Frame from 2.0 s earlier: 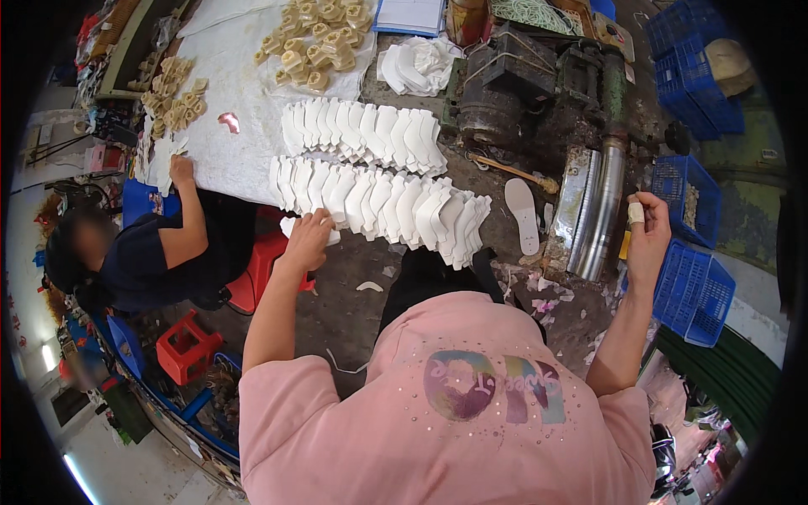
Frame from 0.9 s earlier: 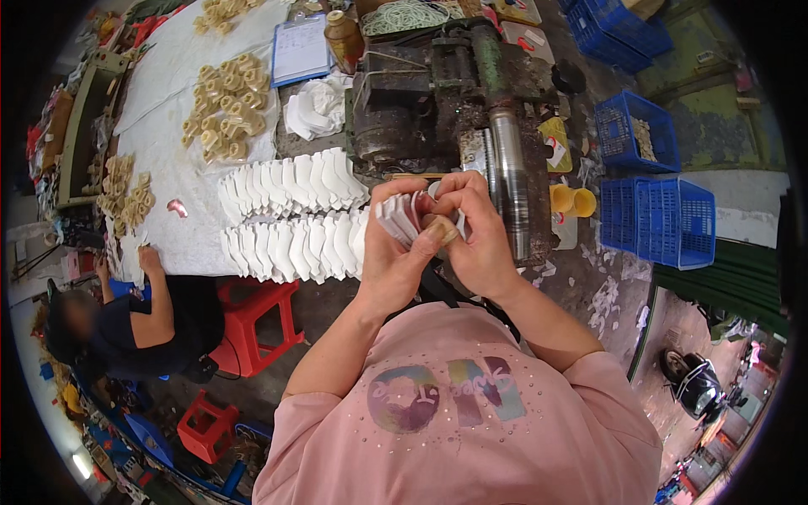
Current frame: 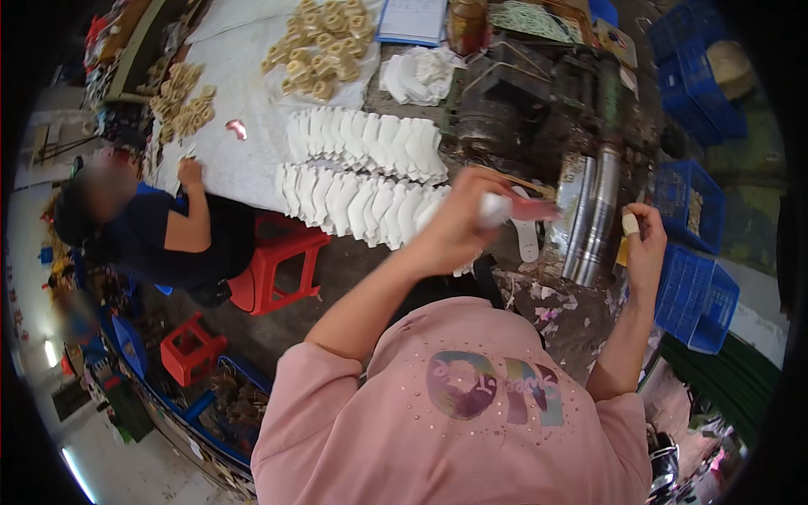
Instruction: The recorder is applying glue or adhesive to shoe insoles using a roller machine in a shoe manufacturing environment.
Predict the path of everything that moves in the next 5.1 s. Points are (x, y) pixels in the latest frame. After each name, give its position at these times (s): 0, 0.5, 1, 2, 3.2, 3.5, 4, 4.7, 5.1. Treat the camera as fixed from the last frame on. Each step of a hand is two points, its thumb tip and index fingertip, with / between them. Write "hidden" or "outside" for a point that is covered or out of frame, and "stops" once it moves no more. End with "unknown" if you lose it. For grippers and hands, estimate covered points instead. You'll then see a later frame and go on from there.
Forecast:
stack of pink-and-white shoe pieces: (494, 208) (297, 229) (496, 209) (535, 229) (515, 213) (536, 220) (548, 216) (537, 236) (532, 225)
pink-and-white shoe piece: hidden hidden hidden hidden hidden hidden hidden (607, 234) (564, 225)
left hand: (483, 228)/(498, 194) (312, 241)/(323, 223) (521, 240)/(523, 190) (525, 248)/(544, 213) (530, 248)/(543, 190) (553, 259)/(560, 195) (566, 255)/(570, 192) (525, 247)/(548, 210) (522, 245)/(541, 214)
right hand: (626, 214)/(628, 208) (640, 207)/(641, 195) (507, 230)/(517, 213) (627, 225)/(629, 207) (517, 232)/(522, 210) (538, 232)/(549, 218) (554, 233)/(564, 224) (617, 236)/(618, 228) (626, 222)/(628, 211)

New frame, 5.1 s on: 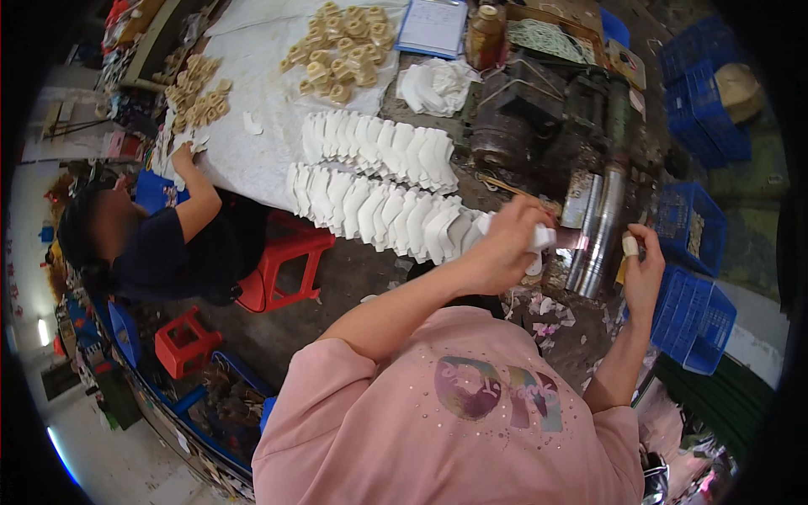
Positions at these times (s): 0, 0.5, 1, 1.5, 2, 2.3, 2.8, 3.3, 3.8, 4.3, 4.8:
stack of pink-and-white shoe pieces: (539, 237) (274, 212) (289, 192) (294, 209) (282, 197) (271, 188) (270, 203) (295, 232) (314, 198) (480, 203) (509, 196)
pink-and-white shoe piece: (569, 239) (319, 192) (309, 174) (318, 185) (304, 177) (293, 169) hidden hidden hidden hidden hidden
left hand: (528, 256)/(548, 227) (296, 223)/(308, 203) (294, 202)/(291, 179) (304, 222)/(311, 199) (289, 207)/(289, 183) (276, 193)/(274, 172) (294, 216)/(301, 196) (300, 253)/(314, 231) (329, 213)/(337, 180) (517, 231)/(511, 177) (526, 216)/(530, 188)
right hand: (628, 238)/(631, 228) (633, 236)/(635, 225) (638, 231)/(640, 219) (420, 212)/(410, 195) (342, 190)/(333, 185) (349, 198)/(339, 188) (333, 202)/(328, 196) (330, 232)/(326, 222) (332, 209)/(335, 204) (505, 223)/(513, 214) (656, 242)/(658, 238)

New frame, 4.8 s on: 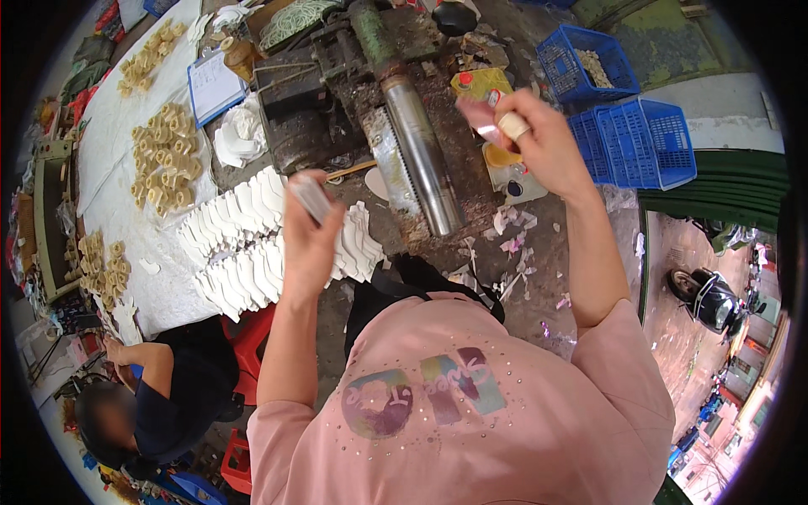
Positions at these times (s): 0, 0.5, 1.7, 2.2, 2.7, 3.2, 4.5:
stack of pink-and-white shoe pieces: (312, 198) (358, 205) (199, 304) (257, 246) (312, 226) (328, 215) (209, 263)
pink-and-white shoe piece: (482, 120) (389, 178) hidden hidden hidden hidden hidden
left hand: (341, 202)/(327, 174) (367, 228)/(362, 181) (210, 315)/(202, 291) (278, 276)/(280, 195) (352, 241)/(324, 174) (356, 236)/(341, 173) (223, 273)/(207, 250)
right hand: (503, 114)/(503, 108) (473, 131)/(465, 117) (410, 263)/(395, 253) (294, 248)/(282, 235) (346, 222)/(353, 212) (366, 215)/(368, 197) (491, 127)/(480, 113)

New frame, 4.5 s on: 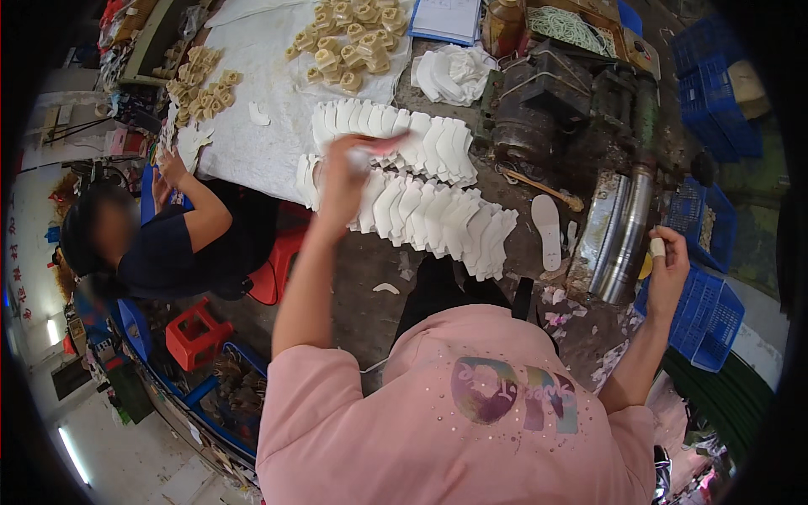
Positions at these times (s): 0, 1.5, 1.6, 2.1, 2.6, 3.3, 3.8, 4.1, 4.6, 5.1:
stack of pink-and-white shoe pieces: (359, 159) (561, 221) (567, 221) (575, 225) (531, 184) (432, 137) (444, 165) (548, 196) (567, 219) (584, 232)
pink-and-white shoe piece: hidden hidden hidden hidden (663, 234) (464, 128) hidden hidden hidden hidden
left hand: (363, 178)/(369, 147) (585, 255)/(592, 202) (589, 255)/(595, 200) (599, 262)/(601, 197) (547, 196)/(544, 163) (432, 150)/(436, 113) (430, 175)/(449, 156) (565, 220)/(568, 168) (596, 252)/(597, 193) (607, 263)/(602, 204)
right hand: (656, 243)/(657, 228) (569, 242)/(581, 230) (575, 242)/(586, 233) (577, 243)/(590, 235) (672, 244)/(674, 242) (647, 235)/(651, 224) (662, 243)/(667, 231) (581, 240)/(594, 222) (576, 236)/(590, 224) (594, 245)/(601, 242)

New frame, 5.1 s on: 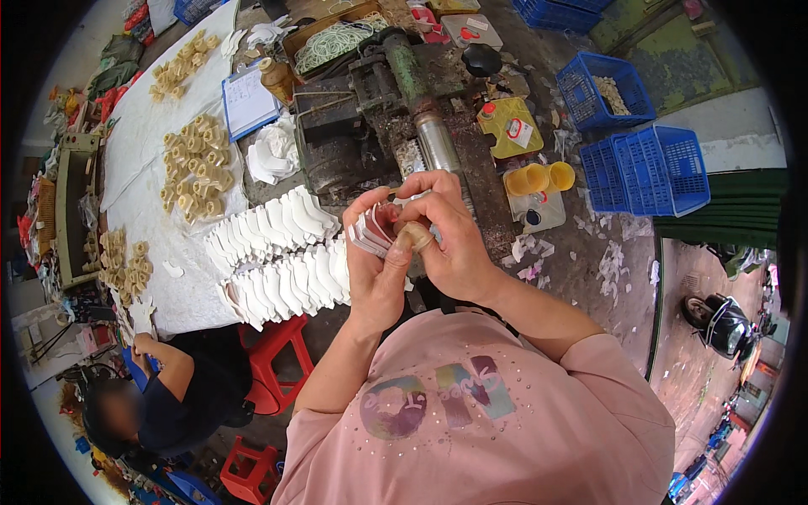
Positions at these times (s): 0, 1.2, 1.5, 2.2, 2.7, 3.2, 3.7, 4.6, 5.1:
stack of pink-and-white shoe pieces: (375, 229) (266, 224) (280, 223) (344, 218) (429, 231) (278, 230) (318, 234) (434, 230) (252, 219)
pink-and-white shoe piece: hidden hidden hidden (372, 208) (485, 195) (270, 218) hidden hidden hidden
pink-and-white shoe piece: hidden hidden hidden hidden hidden hidden hidden (489, 194) (262, 195)
left hand: (407, 240)/(381, 190) (268, 237)/(259, 210) (289, 260)/(297, 233) (374, 222)/(358, 187) (425, 249)/(427, 204) (272, 247)/(273, 220) (325, 246)/(335, 205) (427, 249)/(434, 201) (257, 230)/(246, 205)
right hand: (403, 227)/(405, 221) (497, 163)/(498, 154) (496, 163)/(499, 155) (395, 214)/(399, 209) (500, 170)/(496, 160) (510, 170)/(504, 159) (412, 224)/(401, 207) (498, 185)/(491, 179) (501, 168)/(495, 156)

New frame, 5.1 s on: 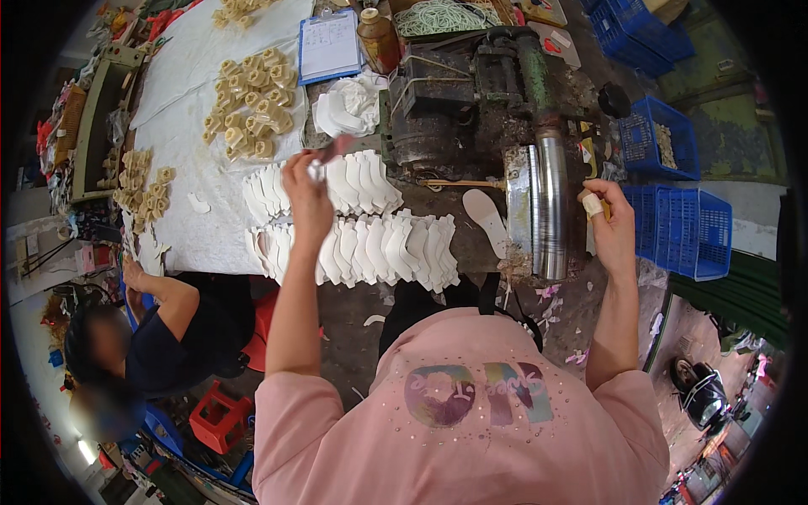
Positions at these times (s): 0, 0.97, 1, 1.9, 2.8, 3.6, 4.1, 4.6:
stack of pink-and-white shoe pieces: (316, 172) (449, 200) (429, 190) (299, 181) (473, 212) (381, 192) (412, 199) (456, 210)
pink-and-white shoe piece: hidden (531, 228) (562, 216) (289, 169) hidden hidden hidden hidden
pink-and-white shoe piece: hidden hidden hidden hidden (506, 218) (423, 186) hidden hidden
left hand: (317, 185)/(314, 155) (476, 207)/(465, 167) (463, 197)/(451, 161) (299, 197)/(300, 170) (503, 220)/(490, 178) (377, 210)/(388, 178) (307, 221)/(318, 201) (482, 225)/(481, 178)
right hand: (587, 198)/(585, 185) (543, 224)/(549, 218) (562, 222)/(568, 217) (588, 200)/(585, 184) (508, 227)/(519, 221) (591, 195)/(590, 180) (598, 194)/(597, 176) (470, 224)/(476, 203)

